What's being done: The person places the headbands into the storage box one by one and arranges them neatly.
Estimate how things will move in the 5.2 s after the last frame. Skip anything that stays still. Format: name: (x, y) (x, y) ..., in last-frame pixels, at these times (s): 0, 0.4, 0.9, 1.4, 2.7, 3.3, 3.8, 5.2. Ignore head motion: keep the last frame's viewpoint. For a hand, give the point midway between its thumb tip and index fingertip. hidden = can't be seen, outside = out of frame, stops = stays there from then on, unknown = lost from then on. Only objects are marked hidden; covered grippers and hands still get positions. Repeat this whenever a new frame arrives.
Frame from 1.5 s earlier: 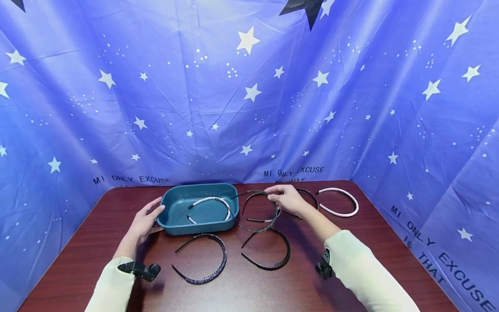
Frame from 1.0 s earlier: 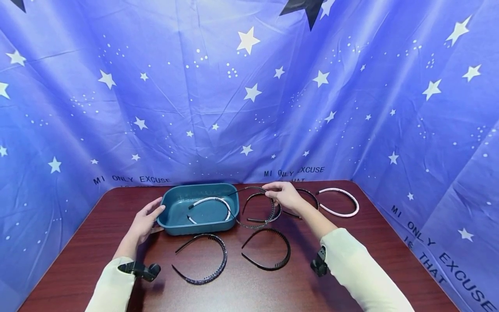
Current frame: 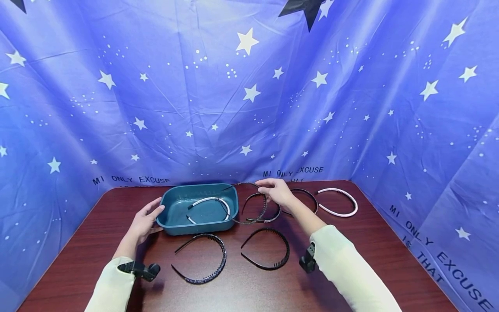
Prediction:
black toothed headband: (246, 203) (241, 201) (235, 201) (229, 200) (219, 199) (214, 201) (212, 205) (210, 206)
right hand: (260, 187) (257, 186) (252, 186) (245, 185) (236, 186) (231, 189) (227, 193) (225, 193)

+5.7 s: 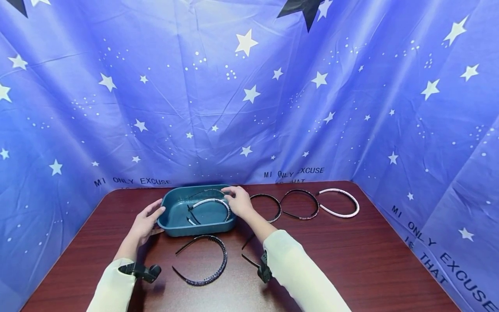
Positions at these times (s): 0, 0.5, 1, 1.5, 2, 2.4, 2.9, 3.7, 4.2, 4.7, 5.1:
right hand: (225, 194) (224, 195) (224, 196) (225, 197) (225, 197) (225, 197) (225, 197) (227, 193) (238, 191) (259, 192) (279, 191)

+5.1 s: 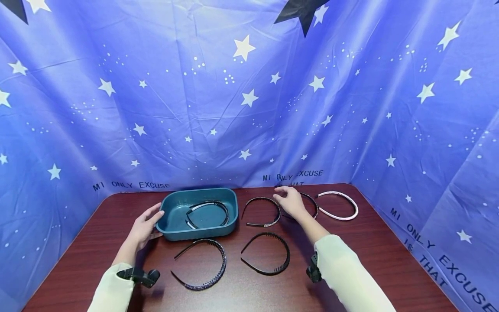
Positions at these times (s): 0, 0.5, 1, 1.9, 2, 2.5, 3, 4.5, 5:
white headband with black tips: (338, 205) (338, 205) (338, 205) (338, 205) (338, 206) (339, 206) (340, 206) (334, 197) (326, 194)
right hand: (278, 193) (303, 197) (323, 203) (340, 216) (339, 216) (340, 220) (342, 218) (337, 206) (330, 202)

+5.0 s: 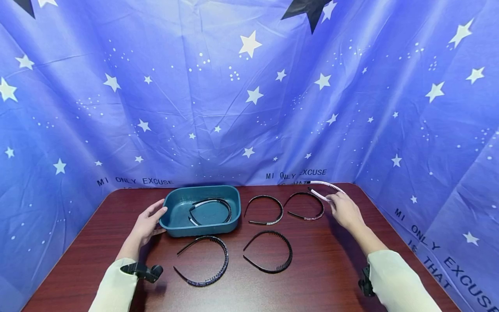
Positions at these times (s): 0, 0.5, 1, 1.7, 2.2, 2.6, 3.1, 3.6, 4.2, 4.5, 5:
white headband with black tips: (330, 193) (323, 192) (315, 191) (301, 190) (294, 189) (288, 190) (282, 190) (276, 190) (269, 191) (265, 192) (259, 195)
right hand: (334, 202) (327, 201) (321, 199) (309, 195) (300, 196) (294, 198) (287, 198) (281, 199) (272, 200) (268, 202) (262, 204)

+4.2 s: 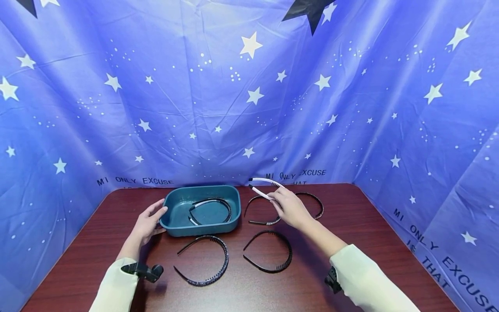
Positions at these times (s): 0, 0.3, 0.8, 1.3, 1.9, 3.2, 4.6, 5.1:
white headband with black tips: (269, 191) (265, 192) (259, 195) (253, 195) (246, 196) (229, 199) (214, 206) (213, 207)
right hand: (272, 200) (268, 202) (262, 204) (256, 205) (248, 207) (231, 210) (214, 217) (213, 218)

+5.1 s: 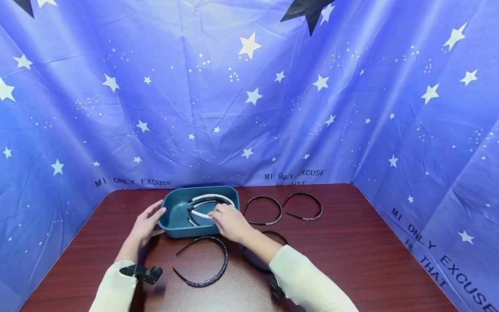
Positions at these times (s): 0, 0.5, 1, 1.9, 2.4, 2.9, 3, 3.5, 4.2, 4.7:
right hand: (212, 219) (213, 218) (212, 219) (212, 220) (212, 220) (212, 220) (213, 220) (214, 217) (220, 209) (233, 205)

